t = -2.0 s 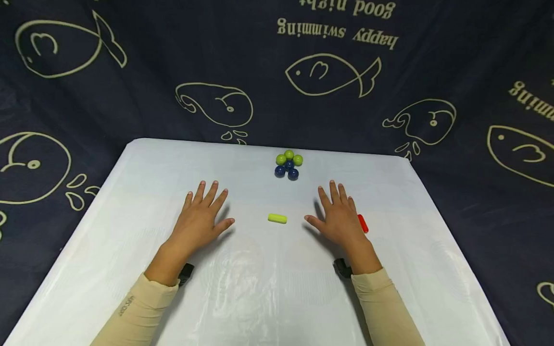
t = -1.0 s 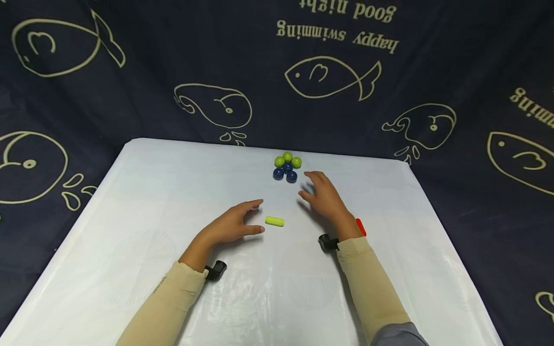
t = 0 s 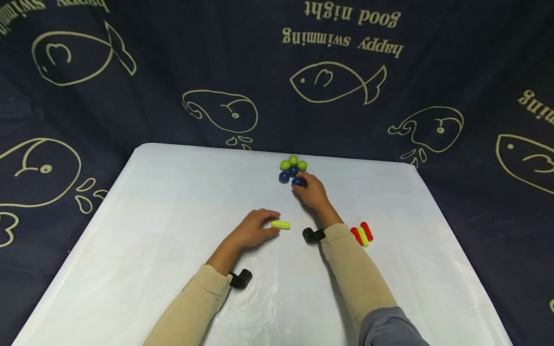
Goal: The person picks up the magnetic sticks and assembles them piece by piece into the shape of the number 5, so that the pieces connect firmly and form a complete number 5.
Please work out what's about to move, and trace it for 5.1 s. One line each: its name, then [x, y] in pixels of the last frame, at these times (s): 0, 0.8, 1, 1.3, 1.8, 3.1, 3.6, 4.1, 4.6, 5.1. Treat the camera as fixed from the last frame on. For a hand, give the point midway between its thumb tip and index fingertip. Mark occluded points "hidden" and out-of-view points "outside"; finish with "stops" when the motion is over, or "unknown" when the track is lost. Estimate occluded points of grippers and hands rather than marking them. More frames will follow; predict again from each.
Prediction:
dark blue magnetic ball: [298, 182] [301, 186] [302, 191] [301, 204] [299, 219] stops
left hand: [279, 223] [279, 225] [279, 226] [277, 225] [276, 224] [277, 224] [277, 223] [274, 204] [279, 179] [284, 176]
right hand: [296, 180] [300, 184] [301, 189] [298, 203] [295, 218] stops

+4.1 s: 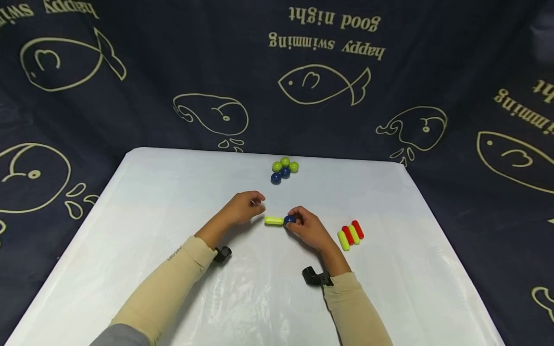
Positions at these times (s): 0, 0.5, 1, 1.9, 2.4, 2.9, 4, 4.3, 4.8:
dark blue magnetic ball: [276, 178] [276, 178] [277, 178] [274, 181] [266, 194] [257, 209] [259, 220] stops
left hand: [265, 205] [270, 180] [275, 177] [274, 180] [268, 193] [260, 210] [259, 220] stops
right hand: [288, 221] [288, 222] [289, 222] [289, 221] [289, 221] [289, 221] [288, 221] [289, 220] [302, 214]

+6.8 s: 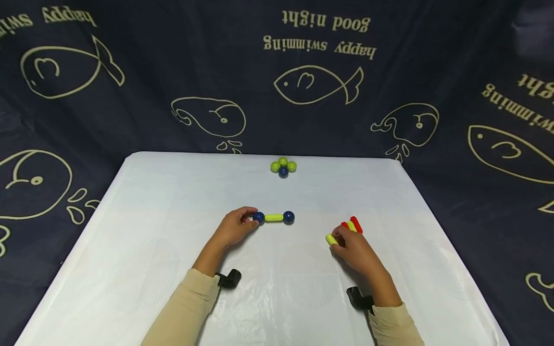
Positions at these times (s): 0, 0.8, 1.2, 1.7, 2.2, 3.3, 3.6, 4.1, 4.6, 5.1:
yellow-green magnetic stick: [333, 242] [294, 235] [275, 237] [262, 236] [259, 233] stops
right hand: [334, 244] [296, 234] [276, 234] [263, 233] [261, 231] [270, 217] [283, 197] [284, 180] [281, 172] [281, 176]

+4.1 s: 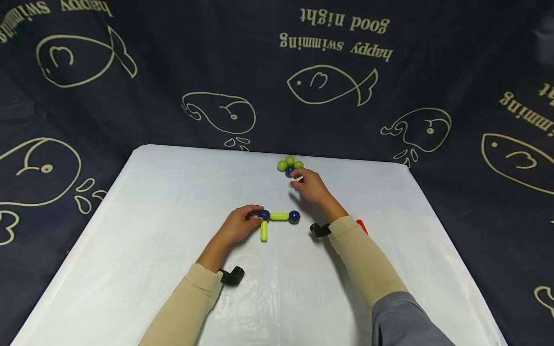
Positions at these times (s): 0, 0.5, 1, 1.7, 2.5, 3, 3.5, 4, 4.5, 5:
dark blue magnetic ball: [289, 171] [290, 171] [289, 176] [296, 186] [282, 231] [269, 246] stops
right hand: [292, 179] [288, 171] [288, 175] [296, 186] [281, 233] [269, 248] stops

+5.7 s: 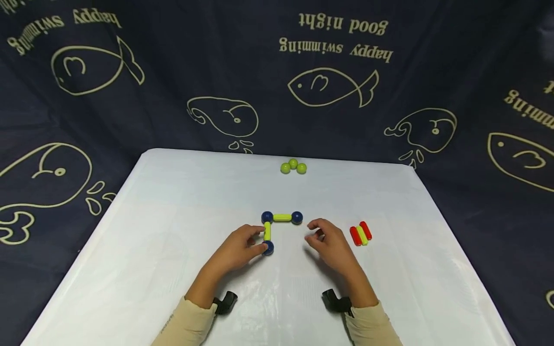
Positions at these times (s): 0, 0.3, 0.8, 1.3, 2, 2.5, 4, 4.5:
red magnetic stick: [356, 235] [356, 235] [356, 235] [354, 235] [340, 240] [321, 243] [280, 247] [281, 248]
right hand: [308, 235] [343, 230] [361, 234] [355, 237] [343, 242] [323, 245] [284, 249] [295, 229]

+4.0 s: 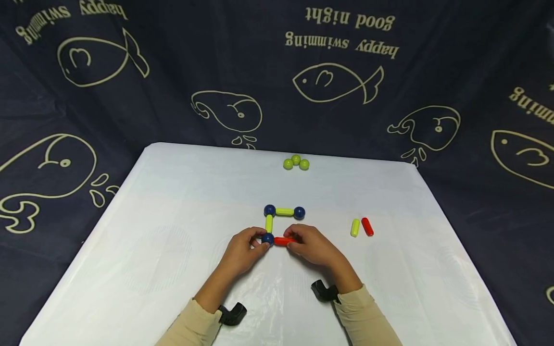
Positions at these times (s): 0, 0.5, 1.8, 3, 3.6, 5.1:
green magnetic ball: [304, 164] [304, 164] [303, 164] [305, 179] [309, 201] [302, 242]
right hand: [287, 243] [298, 224] [302, 164] [306, 178] [309, 200] [302, 244]

